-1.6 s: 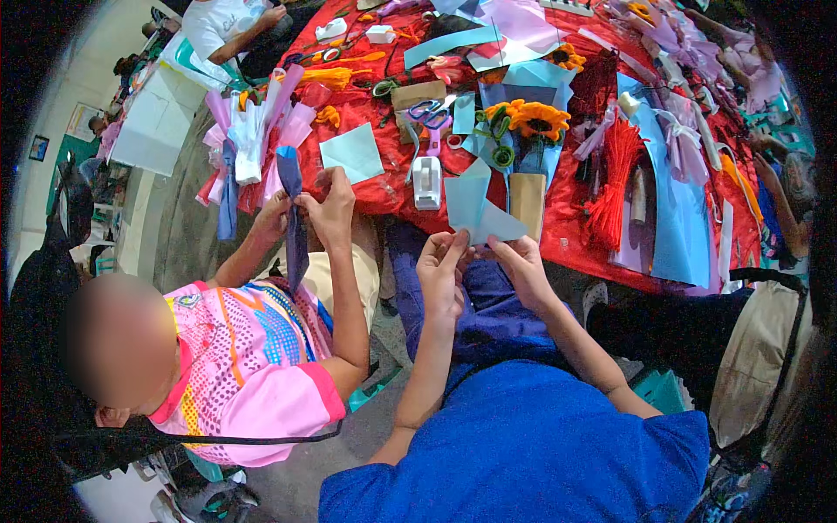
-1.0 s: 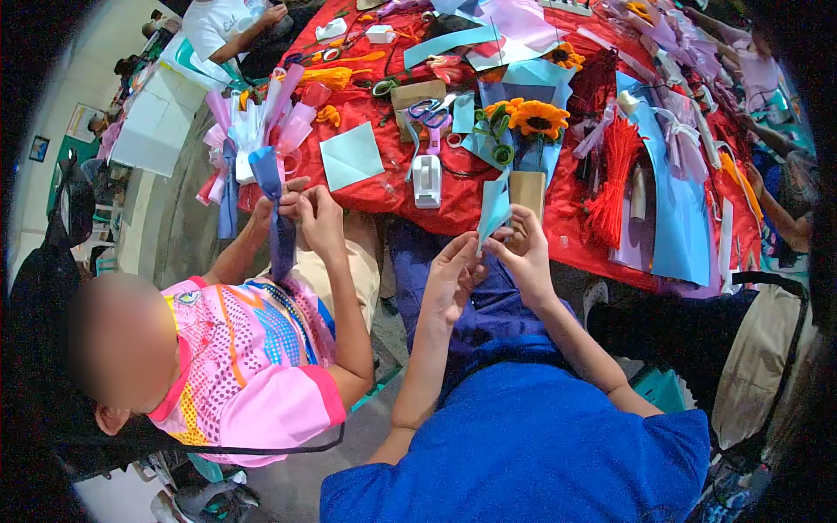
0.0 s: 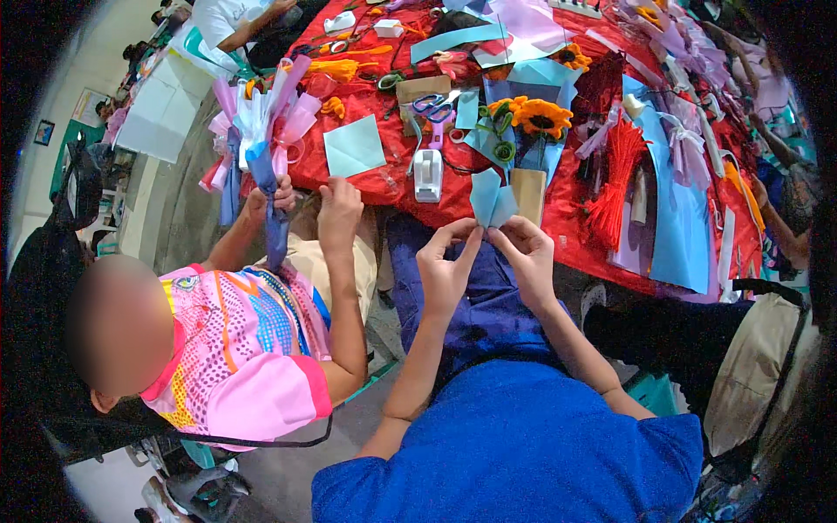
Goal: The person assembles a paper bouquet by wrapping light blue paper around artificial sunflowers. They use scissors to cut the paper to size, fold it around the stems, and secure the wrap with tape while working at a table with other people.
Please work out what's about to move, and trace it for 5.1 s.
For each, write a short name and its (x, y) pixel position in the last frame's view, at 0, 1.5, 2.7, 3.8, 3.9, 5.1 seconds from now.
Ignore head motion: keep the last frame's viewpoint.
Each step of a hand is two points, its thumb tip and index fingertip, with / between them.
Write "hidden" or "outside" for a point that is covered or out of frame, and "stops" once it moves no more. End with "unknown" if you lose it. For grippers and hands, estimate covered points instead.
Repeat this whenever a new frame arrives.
small folded light blue paper: (492, 200) (540, 163) (544, 169) (576, 260) (577, 263) (597, 245)
sunflower bouquet in blue wrap: (530, 127) (530, 127) (533, 121) (544, 149) (548, 149) (574, 125)
left hand: (476, 235)/(472, 226) (526, 179)/(515, 174) (523, 193)/(512, 187) (446, 33)/(431, 33) (456, 40)/(432, 35) (467, 84)/(449, 32)
right hand: (493, 229)/(494, 224) (702, 240)/(727, 215) (528, 197)/(530, 180) (542, 270)/(540, 236) (546, 272)/(543, 236) (558, 257)/(559, 227)

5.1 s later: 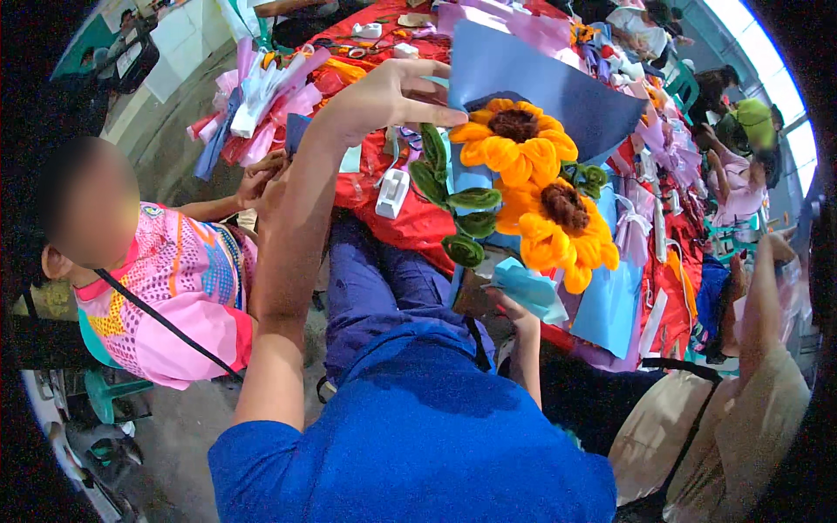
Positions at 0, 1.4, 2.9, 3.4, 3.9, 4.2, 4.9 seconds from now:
small folded light blue paper: (527, 288) (527, 212) (524, 219) (520, 220) (501, 216) (507, 226) (495, 234)
sunflower bouquet in blue wrap: (534, 180) (543, 120) (561, 150) (555, 153) (539, 172) (542, 189) (525, 191)
left hand: (461, 120)/(463, 78) (476, 216)/(479, 200) (499, 242)/(487, 231) (501, 242)/(501, 225) (503, 241)/(501, 225) (499, 253)/(500, 238) (494, 257)/(492, 243)
right hand: (490, 290)/(497, 265) (481, 216)/(491, 200) (474, 235)/(496, 213) (479, 231)/(492, 211) (478, 244)/(506, 217) (475, 254)/(499, 228) (470, 255)/(489, 234)

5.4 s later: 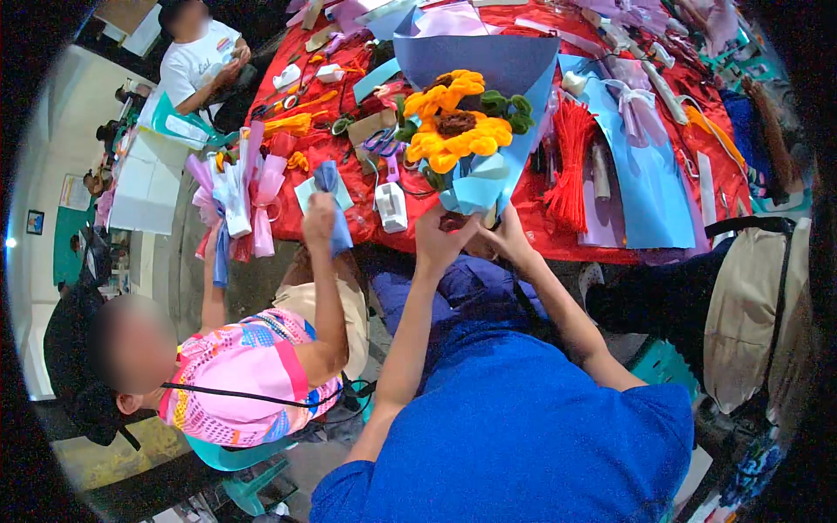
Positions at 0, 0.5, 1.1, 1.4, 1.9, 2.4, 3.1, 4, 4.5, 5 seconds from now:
small folded light blue paper: (476, 191) (480, 200) (498, 229) (498, 215) (509, 196) (530, 201) (522, 203) (510, 213) (527, 215) (533, 217)
sunflower bouquet in blue wrap: (471, 127) (479, 130) (485, 132) (484, 127) (487, 125) (500, 134) (502, 140) (493, 144) (507, 136) (505, 131)
left hand: (479, 216)/(470, 207) (475, 225)/(465, 221) (472, 241)/(464, 233) (471, 232)/(465, 222) (484, 227)/(472, 223) (503, 228)/(490, 220) (505, 227)/(498, 221) (493, 233)/(481, 233) (500, 234)/(489, 221) (401, 197)/(407, 194)
right hand: (472, 223)/(483, 191) (475, 239)/(486, 193) (484, 239)/(479, 217) (480, 235)/(479, 213) (489, 233)/(494, 197) (506, 236)/(504, 204) (507, 239)/(510, 204) (495, 249)/(495, 211) (504, 243)/(502, 217) (501, 242)/(496, 225)

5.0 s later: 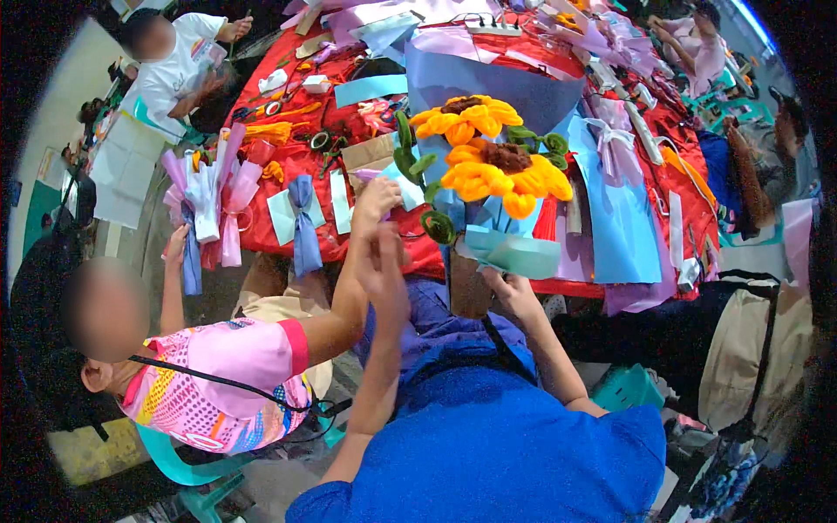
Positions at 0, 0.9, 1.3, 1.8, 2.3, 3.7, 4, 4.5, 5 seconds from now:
small folded light blue paper: (510, 254) (568, 271) (564, 286) (526, 225) (527, 229) (546, 222) stops
sunflower bouquet in blue wrap: (490, 167) (517, 149) (503, 158) (508, 144) (515, 154) (523, 160) stops
left hand: (388, 230)/(393, 227) (394, 36)/(377, 27) (352, 12)/(346, 15) (392, 226)/(390, 216) (491, 253)/(484, 236) (366, 279)/(378, 274) (369, 275)/(371, 268) (355, 240)/(353, 238) (339, 165)/(353, 155)
right hand: (478, 276)/(473, 259) (515, 249)/(516, 231) (509, 258)/(511, 239) (490, 244)/(495, 226) (501, 247)/(506, 233) (513, 244)/(514, 235) (508, 244)/(509, 234) (514, 244)/(515, 235) (518, 244)/(521, 234)

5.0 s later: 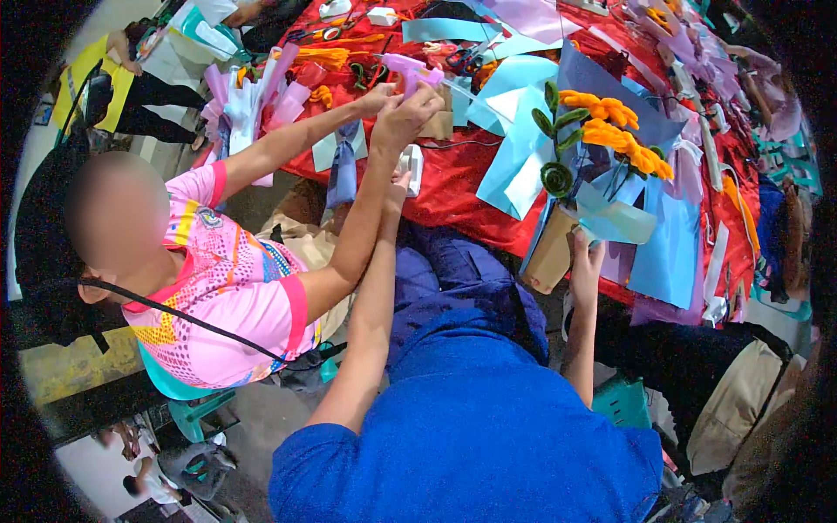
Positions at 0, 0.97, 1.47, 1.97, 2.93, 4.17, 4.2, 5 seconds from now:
small folded light blue paper: (612, 218) (592, 204) (581, 203) (580, 206) (580, 186) (586, 203) (587, 204) (578, 193)
sunflower bouquet in blue wrap: (602, 146) (574, 135) (561, 132) (560, 134) (553, 111) (567, 133) (568, 133) (554, 124)
white tape dispenser: (411, 170) (415, 165) (411, 169) (419, 165) (421, 167) (441, 164) (442, 164) (433, 173)
left hand: (407, 101)/(424, 93) (385, 121)/(401, 109) (416, 188)/(406, 176) (418, 189)/(409, 181) (370, 99)/(379, 87) (456, 159)/(435, 152) (456, 158)/(435, 151) (405, 170)/(404, 176)
right hand: (578, 231)/(582, 221) (559, 221)/(560, 211) (546, 221)/(549, 209) (545, 225)/(549, 212) (537, 205)/(542, 193) (545, 220)/(548, 208) (546, 220)/(548, 209) (541, 211)/(545, 200)

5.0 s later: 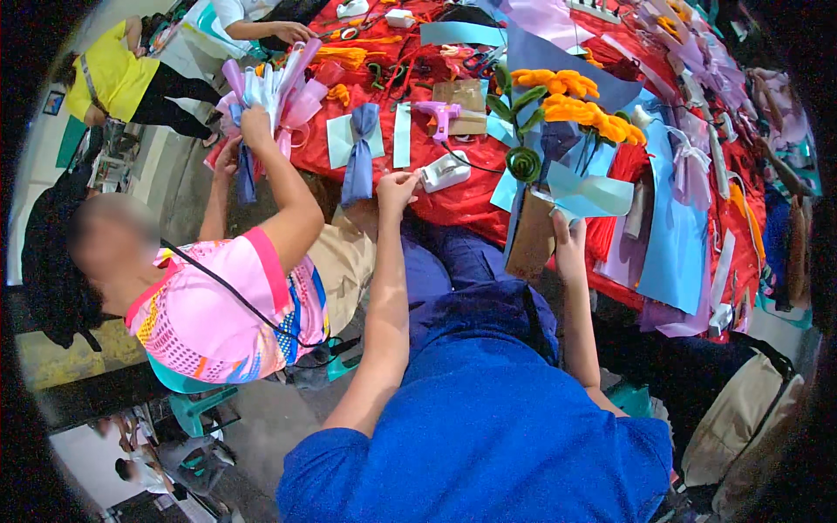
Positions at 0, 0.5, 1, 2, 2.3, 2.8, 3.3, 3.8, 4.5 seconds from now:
small folded light blue paper: (588, 195) (589, 187) (586, 193) (545, 183) (538, 183) (532, 175) (521, 174) (522, 175) (530, 176)
sunflower bouquet in blue wrap: (566, 126) (562, 111) (561, 117) (537, 138) (536, 144) (542, 142) (549, 138) (550, 137) (556, 127)
left hand: (416, 169)/(414, 176) (423, 177)/(425, 184) (420, 186)/(420, 190) (515, 229)/(517, 217) (522, 230)/(518, 218) (527, 228)/(525, 214) (517, 224)/(522, 210) (518, 222)/(517, 211) (522, 223)/(508, 207)
right hand: (553, 211)/(556, 201) (549, 205)/(555, 195) (544, 209)/(547, 201) (515, 214)/(523, 195) (512, 218)/(520, 194) (508, 217)/(527, 192) (503, 212)/(530, 190) (499, 214)/(527, 197) (503, 219)/(534, 193)

